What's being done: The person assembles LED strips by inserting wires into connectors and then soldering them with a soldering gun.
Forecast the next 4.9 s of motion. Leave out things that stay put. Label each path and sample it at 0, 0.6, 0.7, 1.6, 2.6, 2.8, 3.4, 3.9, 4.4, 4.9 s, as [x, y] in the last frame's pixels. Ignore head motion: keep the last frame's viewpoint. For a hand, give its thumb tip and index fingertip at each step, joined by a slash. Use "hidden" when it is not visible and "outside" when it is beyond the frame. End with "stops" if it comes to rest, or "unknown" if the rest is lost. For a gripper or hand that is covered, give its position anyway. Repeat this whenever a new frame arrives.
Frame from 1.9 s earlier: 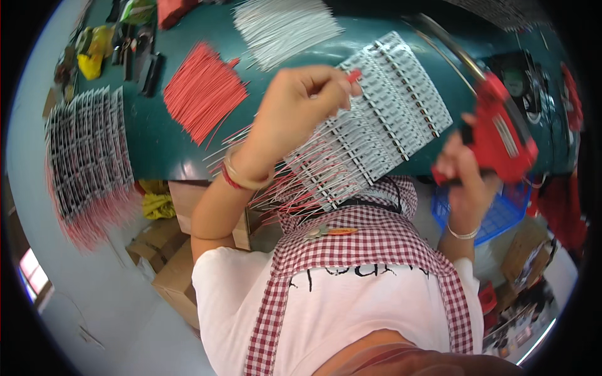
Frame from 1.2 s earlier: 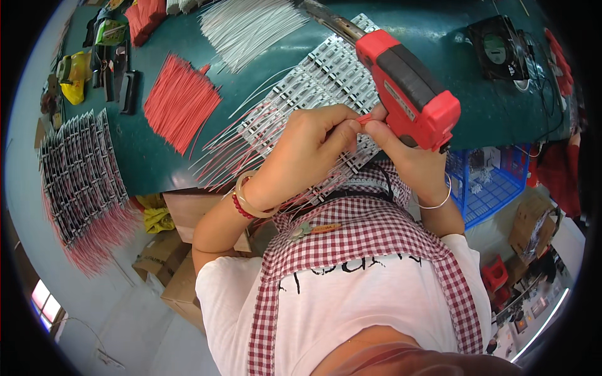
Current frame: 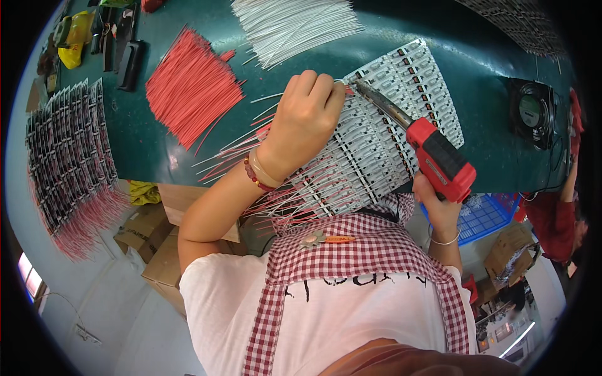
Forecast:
red soldering gun: [434, 152] [450, 162] [450, 163] [436, 166] [443, 174] [439, 176] [447, 182] [439, 183] [436, 183] [446, 188]
small bunch of red wires: [303, 108] [296, 105] [297, 105] [305, 115] [311, 125] [310, 126] [311, 127] [317, 132] stops
left hand: [328, 101]/[341, 86] [331, 100]/[342, 87] [333, 102]/[344, 87] [337, 108]/[349, 96] [347, 118]/[347, 107] [346, 117]/[345, 109] [347, 122]/[349, 108] [352, 122]/[347, 119] [344, 127]/[345, 119] [343, 125]/[346, 116]
right hand: [410, 179]/[417, 167] [426, 184]/[434, 159] [426, 185]/[432, 160] [411, 190]/[416, 177] [420, 194]/[425, 175] [413, 199]/[416, 185] [420, 201]/[428, 176] [412, 204]/[415, 190] [411, 204]/[413, 190] [418, 207]/[427, 180]

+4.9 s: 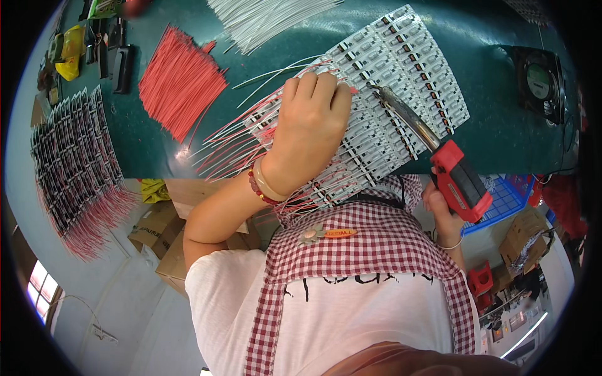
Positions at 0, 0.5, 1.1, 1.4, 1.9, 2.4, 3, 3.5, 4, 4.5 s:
red soldering gun: [455, 173] [446, 174] [451, 176] [453, 180] [447, 182] stops
small bunch of red wires: [309, 117] [315, 124] [314, 123] [313, 122] [321, 128] [320, 127] [325, 133] stops
left hand: [338, 108]/[340, 98] [345, 115]/[354, 100] [343, 112]/[352, 101] [343, 111]/[346, 102] [349, 117]/[360, 104] [351, 115]/[352, 108] [353, 123]/[363, 111] [353, 120]/[359, 112] stops
right hand: [426, 194]/[435, 164] [419, 195]/[421, 181] [422, 195]/[425, 177] [421, 197]/[423, 183] [418, 199]/[422, 185] stops

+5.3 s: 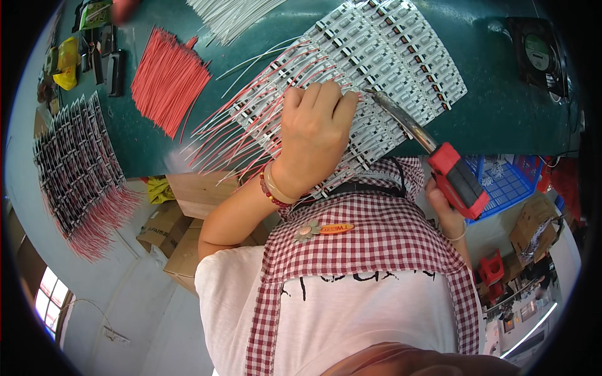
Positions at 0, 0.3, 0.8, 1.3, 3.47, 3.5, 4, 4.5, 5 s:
red soldering gun: [453, 174] [459, 174] [453, 174] [449, 178] [450, 187] [450, 187] [446, 184] [450, 186] [450, 188]
small bunch of red wires: [316, 121] [315, 120] [314, 120] [320, 125] [323, 129] stops
left hand: [346, 105]/[352, 99] [345, 103]/[351, 96] [343, 107]/[349, 96] [350, 112]/[358, 103] [357, 114]/[359, 111] stops
right hand: [424, 191]/[427, 176] [427, 190]/[431, 173] [422, 193]/[425, 177] [421, 194]/[423, 182] [422, 199]/[426, 189] [422, 200]/[426, 190] [420, 199]/[424, 186] [421, 199]/[426, 189] [421, 201]/[426, 192]

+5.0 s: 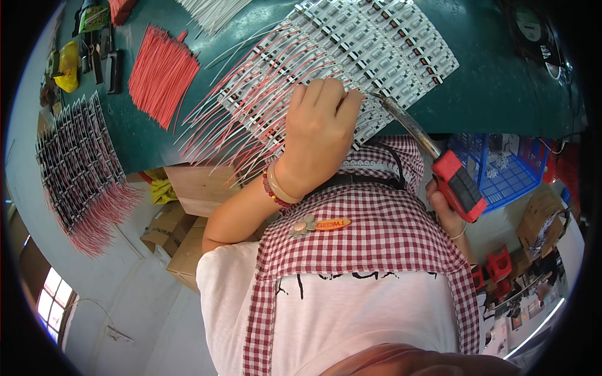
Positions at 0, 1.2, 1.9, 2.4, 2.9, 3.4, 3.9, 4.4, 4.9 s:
red soldering gun: [455, 180] [457, 185] [447, 184] [454, 188] [444, 186] [444, 187] [470, 183] [453, 184] [455, 184]
right hand: [426, 194]/[431, 185] [426, 197]/[429, 187] [422, 197]/[426, 189] [424, 200]/[427, 191] [418, 198]/[421, 190] [418, 199]/[422, 191] [441, 199]/[446, 169] [420, 198]/[425, 185] [424, 198]/[430, 179]

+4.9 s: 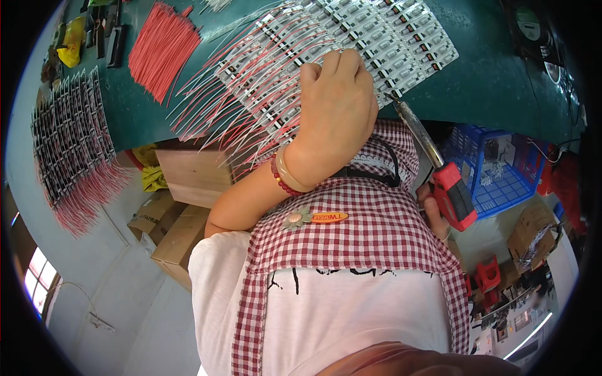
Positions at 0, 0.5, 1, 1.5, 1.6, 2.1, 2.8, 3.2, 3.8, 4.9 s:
red soldering gun: [452, 189] [461, 192] [504, 171] [566, 205] [575, 210] [567, 164] [450, 182] [445, 181] [442, 183] [437, 189]
single red wire: hidden hidden hidden hidden hidden [179, 51] [366, 102] [368, 104] hidden hidden
left hand: [365, 92]/[364, 81] [365, 89]/[364, 80] [200, 44]/[194, 42] [180, 62]/[175, 64] [182, 58]/[178, 60] [180, 50]/[177, 48] [364, 104]/[362, 102] stops
right hand: [421, 200]/[427, 182] [430, 203]/[439, 175] [484, 183]/[484, 156] [550, 197]/[557, 178] [563, 188]/[568, 173] [552, 152]/[553, 141] [422, 195]/[425, 181] [415, 193]/[419, 180] [415, 192]/[417, 181] [415, 187]/[423, 179]

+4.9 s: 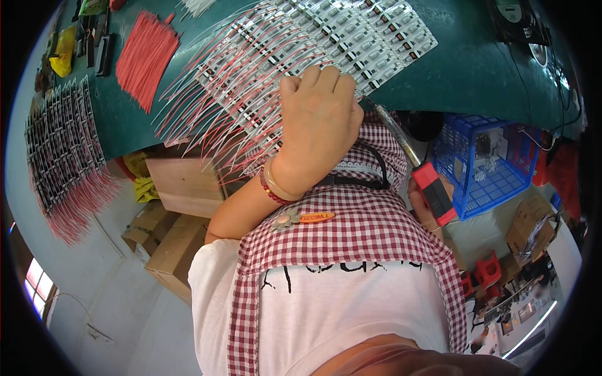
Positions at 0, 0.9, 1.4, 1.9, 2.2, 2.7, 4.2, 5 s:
red soldering gun: [431, 186] [485, 27] [460, 51] [450, 36] [443, 29] [445, 30] [442, 28] outside
white LED strip panel: [314, 55] [314, 47] [299, 80] [296, 87] stops
small bunch of white wires: hidden hidden hidden outside outside outside outside [361, 25]
left hand: [349, 98]/[347, 98] [343, 105]/[339, 101] [262, 25]/[255, 15] outside outside outside outside [348, 28]/[350, 32]
right hand: [408, 185]/[415, 176] [485, 47]/[459, 23] [452, 74]/[432, 54] [440, 60]/[419, 41] [434, 53]/[411, 35] [432, 54]/[411, 36] [429, 52]/[408, 34] [372, 29]/outside

